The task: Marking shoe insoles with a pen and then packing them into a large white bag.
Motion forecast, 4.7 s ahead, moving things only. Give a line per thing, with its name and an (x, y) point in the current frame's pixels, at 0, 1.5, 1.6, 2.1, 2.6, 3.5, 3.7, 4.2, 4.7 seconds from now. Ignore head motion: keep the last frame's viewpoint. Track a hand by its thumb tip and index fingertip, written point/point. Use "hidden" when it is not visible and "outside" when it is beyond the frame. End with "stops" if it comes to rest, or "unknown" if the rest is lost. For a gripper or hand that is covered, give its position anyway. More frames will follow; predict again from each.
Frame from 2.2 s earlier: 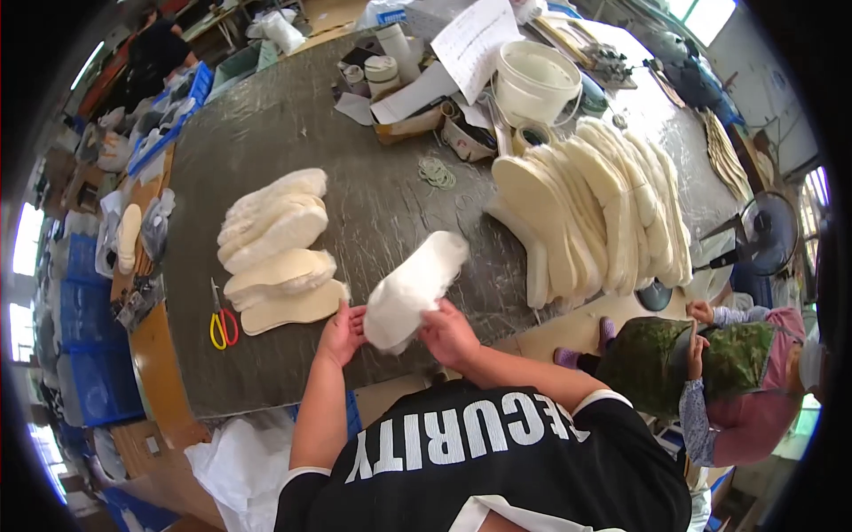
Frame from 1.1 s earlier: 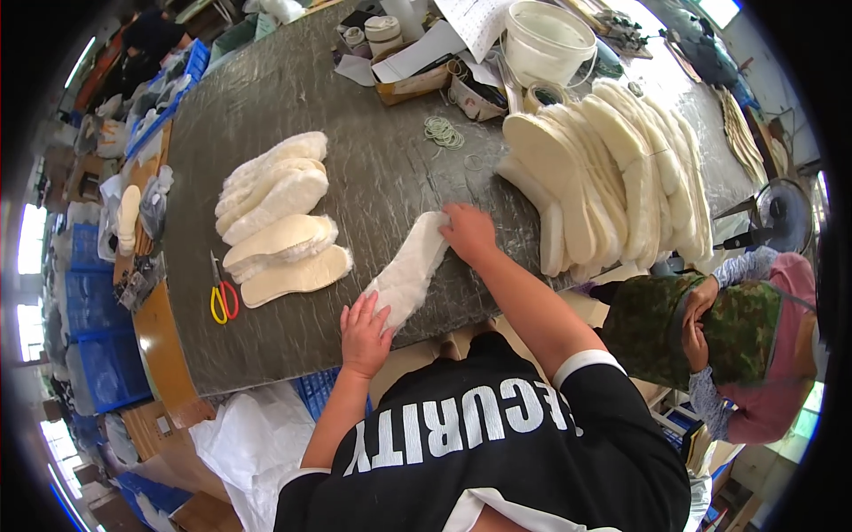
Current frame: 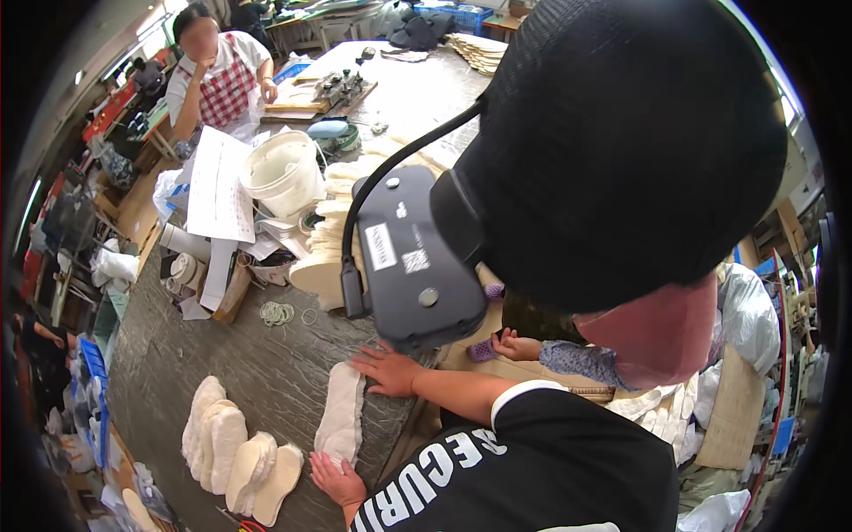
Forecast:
black marker pen: hidden hidden hidden hidden hidden hidden hidden (249, 344) (362, 424)
black marker cap: hidden hidden hidden hidden hidden hidden hidden (222, 343) (361, 452)
left hand: (344, 463)/(322, 455) (348, 434)/(329, 418) (349, 432)/(329, 416) (341, 409)/(318, 396) (345, 464)/(316, 461) (361, 472)/(336, 470) (360, 471)/(337, 469) (352, 467)/(329, 465) (346, 477)/(337, 471)
right hand: (370, 393)/(353, 368) (369, 398)/(350, 372) (369, 398)/(351, 372) (369, 398)/(351, 371) (376, 392)/(359, 364) (241, 276)/(241, 274) (243, 272)/(246, 271) (272, 359)/(256, 342) (358, 407)/(354, 413)

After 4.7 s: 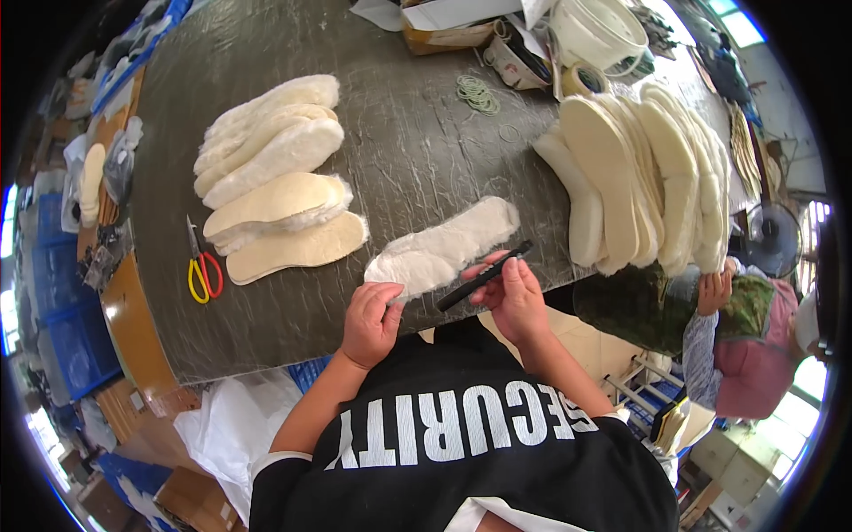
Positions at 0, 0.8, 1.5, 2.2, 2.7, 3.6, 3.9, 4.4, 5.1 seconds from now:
black marker pen: (485, 275) (428, 317) (505, 324) (476, 254) (452, 262) (447, 257) (442, 261) (444, 259) (452, 259)
black marker cap: (451, 298) (419, 280) (414, 283) (410, 286) (409, 284) (409, 281) (408, 285) (412, 282) (416, 285)
left hand: (398, 305)/(397, 291) (395, 310)/(403, 288) (385, 354)/(377, 359) (411, 292)/(401, 280) unknown
right hand: (504, 259)/(486, 256) (426, 334)/(425, 326) (489, 308)/(483, 328) (453, 250)/(458, 244) (428, 260)/(436, 251) (429, 257)/(436, 249) (425, 261)/(433, 254) (428, 260)/(433, 252) (436, 259)/(442, 251)

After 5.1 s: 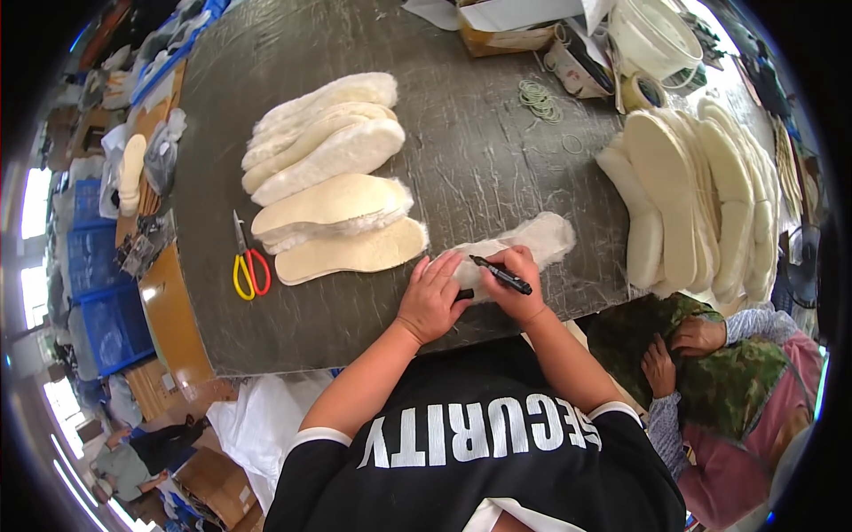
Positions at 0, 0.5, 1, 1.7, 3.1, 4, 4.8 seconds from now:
black marker pen: (502, 274) (494, 274) (499, 275) (508, 275) (521, 278) hidden (511, 274)
right hand: (486, 272)/(493, 265) (478, 272)/(484, 264) (483, 273)/(490, 268) (490, 272)/(496, 268) (505, 276)/(506, 263) (548, 256)/(528, 237) (491, 271)/(499, 266)

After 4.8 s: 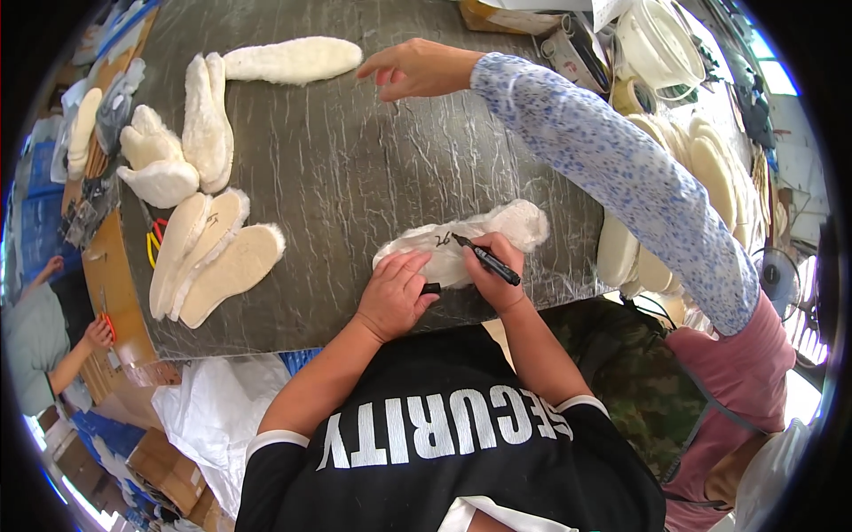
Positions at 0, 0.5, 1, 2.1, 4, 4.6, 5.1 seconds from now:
black marker pen: (489, 259) (487, 259) (501, 265) (494, 260) (481, 240) (515, 268) (504, 257)
black marker cap: (431, 289) (430, 288) (428, 288) (437, 300) (430, 287) (404, 299) (415, 293)
left hand: (434, 298)/(421, 285) (431, 299)/(421, 284) (429, 300)/(419, 285) (437, 309)/(427, 296) (433, 298)/(420, 285) (413, 306)/(398, 294) (418, 300)/(404, 286)
right hand: (466, 254)/(475, 250) (465, 255)/(473, 250) (479, 255)/(488, 250) (478, 258)/(484, 239) (463, 248)/(478, 220) (486, 266)/(500, 246) (477, 257)/(485, 237)

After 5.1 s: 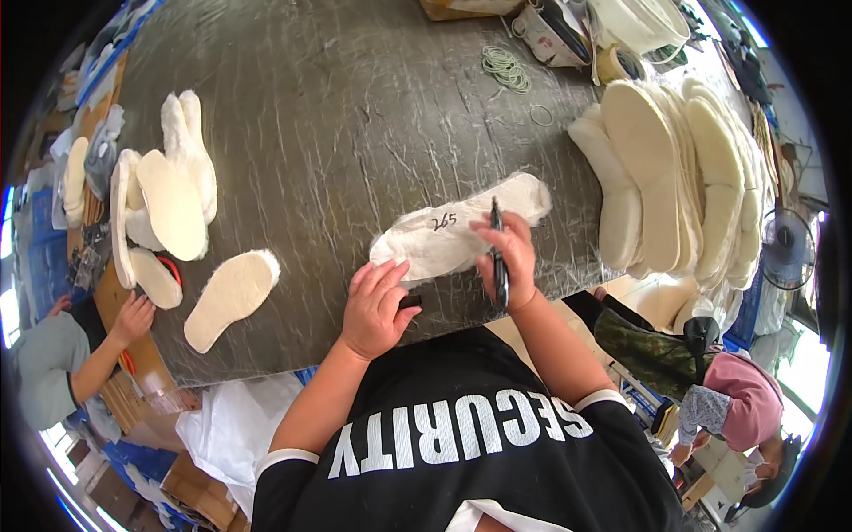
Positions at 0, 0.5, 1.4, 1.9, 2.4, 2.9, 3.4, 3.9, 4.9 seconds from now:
black marker pen: (498, 255) (471, 272) (548, 210) (540, 248) (544, 205) (561, 190) (587, 202) (470, 258) (448, 259)
right hand: (469, 259)/(475, 236) (442, 284)/(451, 245) (534, 194)/(549, 180) (521, 212)/(524, 202) (533, 195)/(542, 180) (542, 177)/(556, 169) (570, 181)/(579, 175) (444, 256)/(458, 243) (424, 256)/(432, 245)

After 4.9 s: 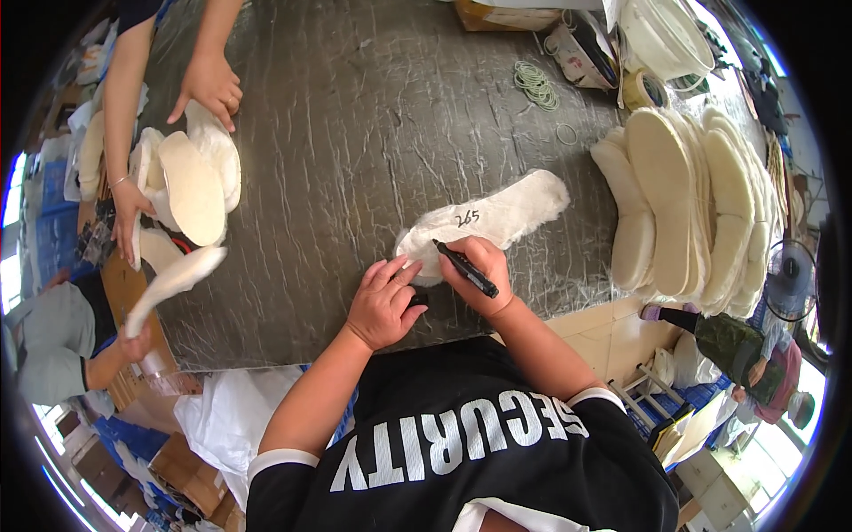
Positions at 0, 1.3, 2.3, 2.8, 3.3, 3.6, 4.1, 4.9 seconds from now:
black marker pen: (466, 267) (476, 273) (479, 270) (476, 260) (477, 257) (489, 254) hidden hidden
right hand: (443, 262)/(452, 252) (451, 267)/(460, 264) (457, 265)/(465, 256) (452, 256)/(460, 246) (452, 255)/(462, 247) (465, 245)/(474, 237) unknown

